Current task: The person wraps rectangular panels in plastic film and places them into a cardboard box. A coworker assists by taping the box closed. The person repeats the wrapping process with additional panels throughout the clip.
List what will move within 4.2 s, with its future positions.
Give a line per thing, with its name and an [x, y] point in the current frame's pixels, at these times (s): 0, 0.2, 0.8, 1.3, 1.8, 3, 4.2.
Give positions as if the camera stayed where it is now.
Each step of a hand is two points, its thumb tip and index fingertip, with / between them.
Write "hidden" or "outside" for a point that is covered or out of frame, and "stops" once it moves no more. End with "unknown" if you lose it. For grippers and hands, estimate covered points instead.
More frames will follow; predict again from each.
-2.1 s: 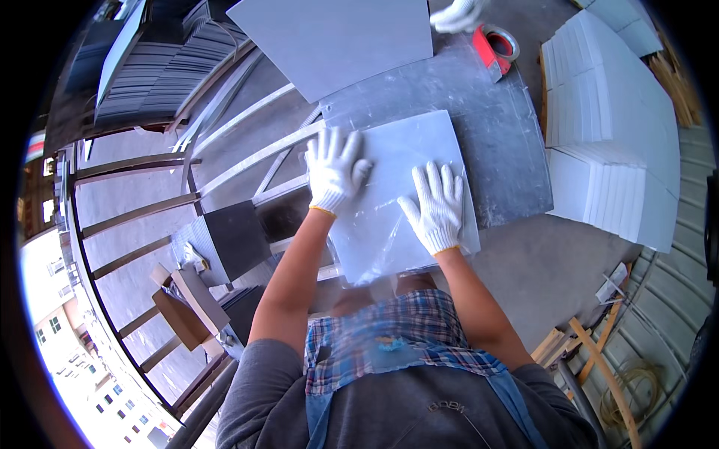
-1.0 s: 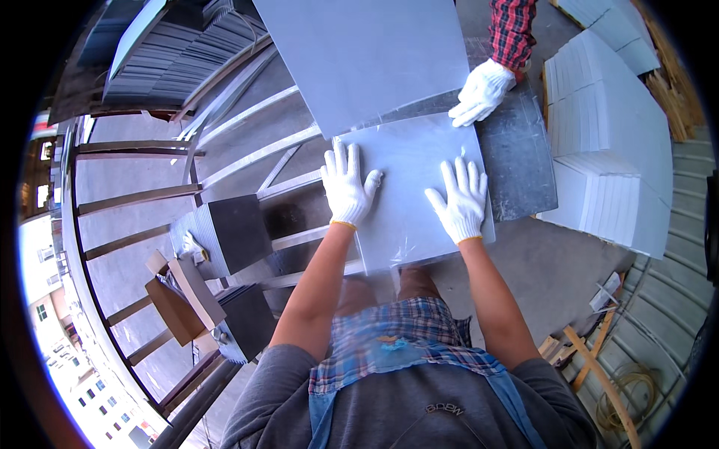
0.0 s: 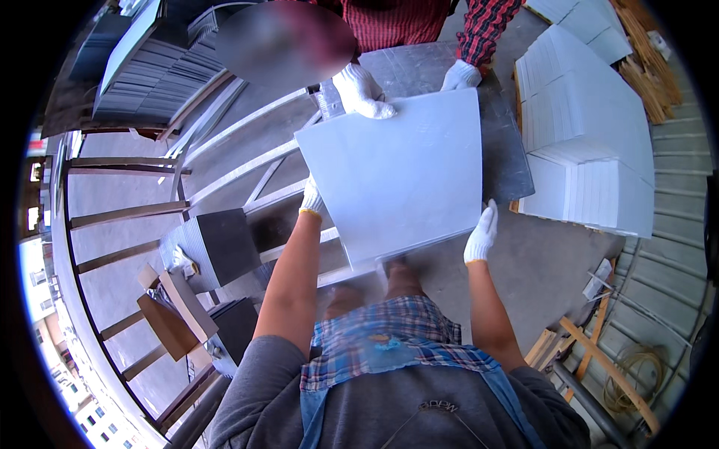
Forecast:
stack of grey panels: [395, 180] [395, 180] [395, 180] [401, 192] [410, 194] [538, 181] [497, 154]
left hand: [334, 171]/[341, 167] [314, 164]/[327, 161] [325, 205]/[351, 211] [346, 211]/[353, 209] [337, 217]/[342, 213] [510, 212]/[521, 188] [517, 200]/[527, 185]
right hand: [490, 208]/[491, 201] [480, 214]/[483, 207] [472, 314]/[475, 312] [492, 267]/[491, 262] [544, 271]/[540, 268] [493, 249]/[525, 197] [526, 188]/[506, 180]

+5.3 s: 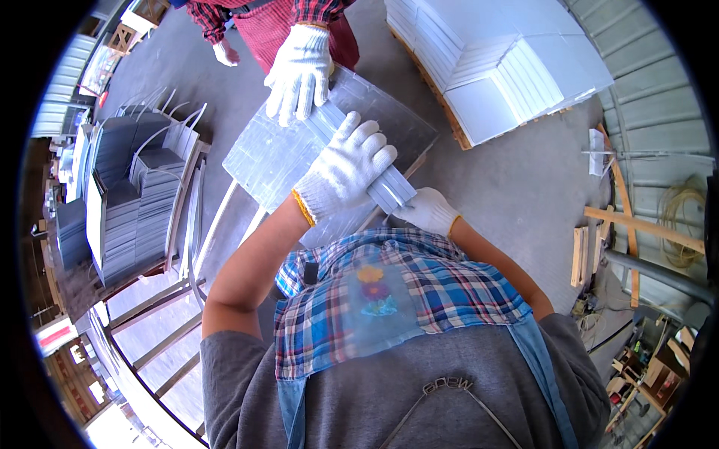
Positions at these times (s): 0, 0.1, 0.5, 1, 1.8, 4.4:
stack of grey panels: [354, 157] [354, 156] [353, 158] [346, 148] [335, 131] [330, 135]
left hand: [370, 182]/[394, 152] [370, 185]/[392, 155] [374, 181]/[387, 156] [375, 177]/[386, 160] [376, 184]/[392, 158] [384, 171]/[392, 147]
right hand: [392, 208]/[402, 208] [392, 209]/[402, 209] [389, 210]/[400, 206] [407, 204]/[418, 187] [375, 213]/[403, 173] [388, 178]/[409, 136]

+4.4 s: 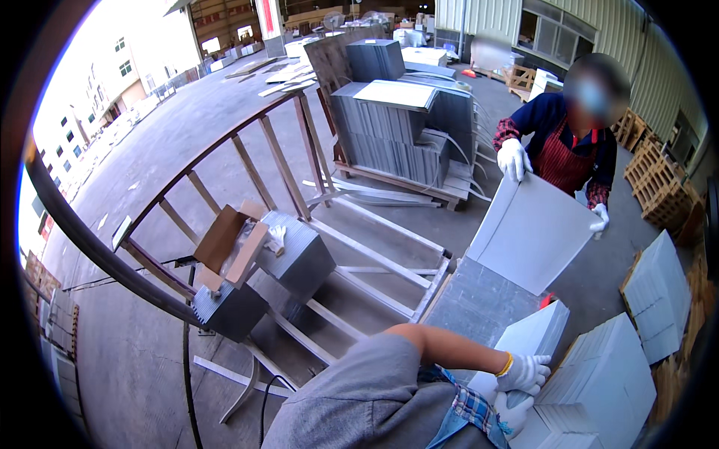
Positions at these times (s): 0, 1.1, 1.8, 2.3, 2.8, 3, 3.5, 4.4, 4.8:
stack of grey panels: [526, 348] [530, 351] [536, 350] [540, 358] [542, 357] [540, 355] [538, 354] [534, 358] [533, 358]
right hand: [501, 395]/[531, 397] [497, 394]/[524, 399] [496, 393]/[516, 399] [498, 394]/[515, 400] [501, 394]/[518, 401] [501, 395]/[518, 400] [497, 395]/[524, 399] [489, 399]/[518, 406] [486, 398]/[521, 412]

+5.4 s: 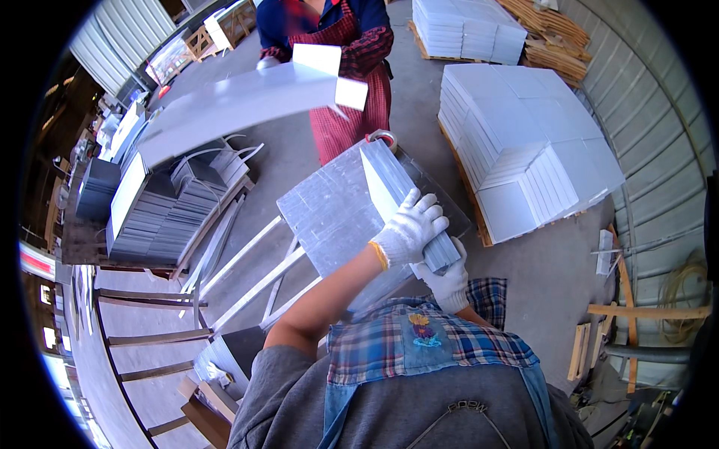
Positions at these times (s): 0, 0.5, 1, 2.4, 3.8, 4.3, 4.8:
stack of grey panels: [404, 205] [406, 206] [424, 227] hidden hidden hidden hidden
white cardboard box: [247, 103] [247, 103] [247, 103] [442, 139] [450, 162] [439, 167] [423, 176]
left hand: [426, 247]/[441, 224] [426, 248]/[443, 222] [419, 241]/[428, 213] [458, 47]/[437, 4] [464, 140]/[468, 79] [449, 141]/[447, 91] [421, 157]/[416, 105]
right hand: [420, 266]/[454, 238] [418, 266]/[450, 240] [420, 265]/[446, 243] [420, 275]/[429, 264] [438, 267]/[444, 251] [434, 269]/[441, 252] [454, 263]/[446, 257]

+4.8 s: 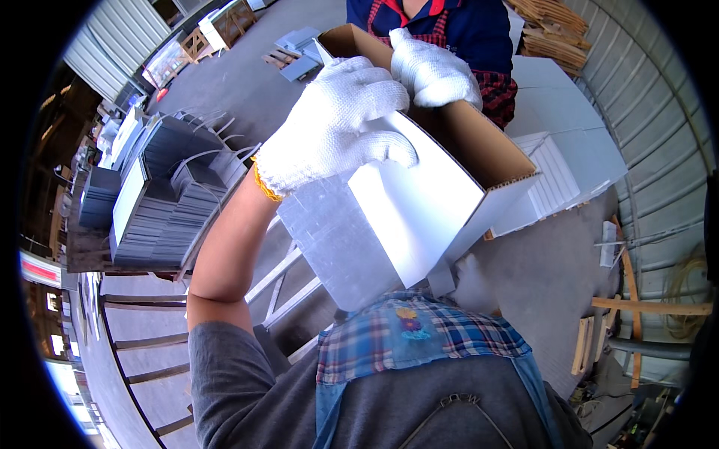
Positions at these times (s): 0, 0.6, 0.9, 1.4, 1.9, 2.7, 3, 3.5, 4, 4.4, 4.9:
white cardboard box: [418, 174] [424, 181] [409, 206] [408, 208] [417, 210] [404, 218] [405, 218] [405, 215] stops
left hand: [398, 163]/[391, 109] [407, 197]/[408, 158] [404, 235]/[407, 212] [400, 233]/[407, 213] [413, 242]/[410, 211] [427, 239]/[436, 196] [432, 234]/[434, 210] [435, 226]/[433, 214] [418, 210]/[379, 170] [401, 176]/[381, 164] [389, 141]/[385, 132]
right hand: [448, 263]/[442, 257] [445, 258]/[444, 258] [435, 274]/[438, 272] [446, 274]/[448, 260] [441, 252]/[462, 227] [431, 265]/[457, 234] [438, 261]/[448, 237] [415, 270]/[443, 234] [414, 268]/[442, 233] [416, 266]/[445, 233] [419, 266]/[450, 232]

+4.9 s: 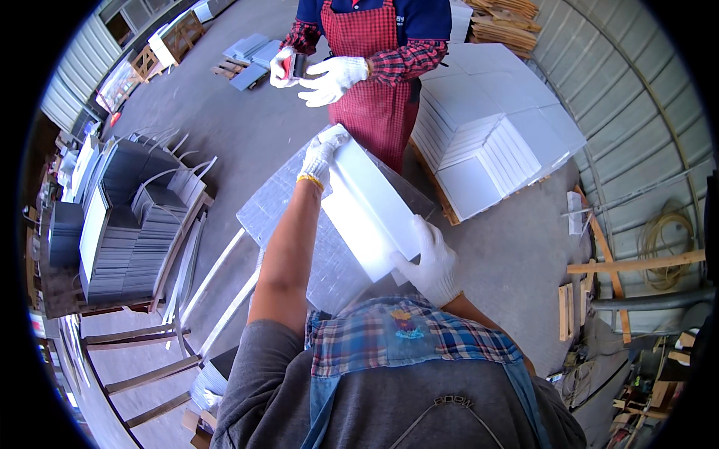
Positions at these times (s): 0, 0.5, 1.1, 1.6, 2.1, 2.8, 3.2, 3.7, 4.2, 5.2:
white cardboard box: [368, 204] [374, 202] [373, 205] [373, 209] [373, 212] [378, 209] [373, 206] [368, 205] [370, 205] [384, 201]
left hand: [345, 137]/[339, 128] [348, 136]/[340, 127] [344, 135]/[335, 130] [340, 132]/[337, 129] [340, 131]/[337, 128] [336, 127]/[339, 124] [321, 131]/[329, 130] [396, 190]/[392, 171] [396, 182]/[388, 180] [385, 256]/[409, 248]
right hand: [395, 255]/[421, 216] [392, 261]/[428, 229] [390, 261]/[418, 239] [389, 264]/[415, 238] [397, 266]/[409, 252] [428, 257]/[419, 256] [402, 254]/[432, 215] [397, 249]/[427, 214] [393, 254]/[424, 217] [413, 232]/[431, 186]

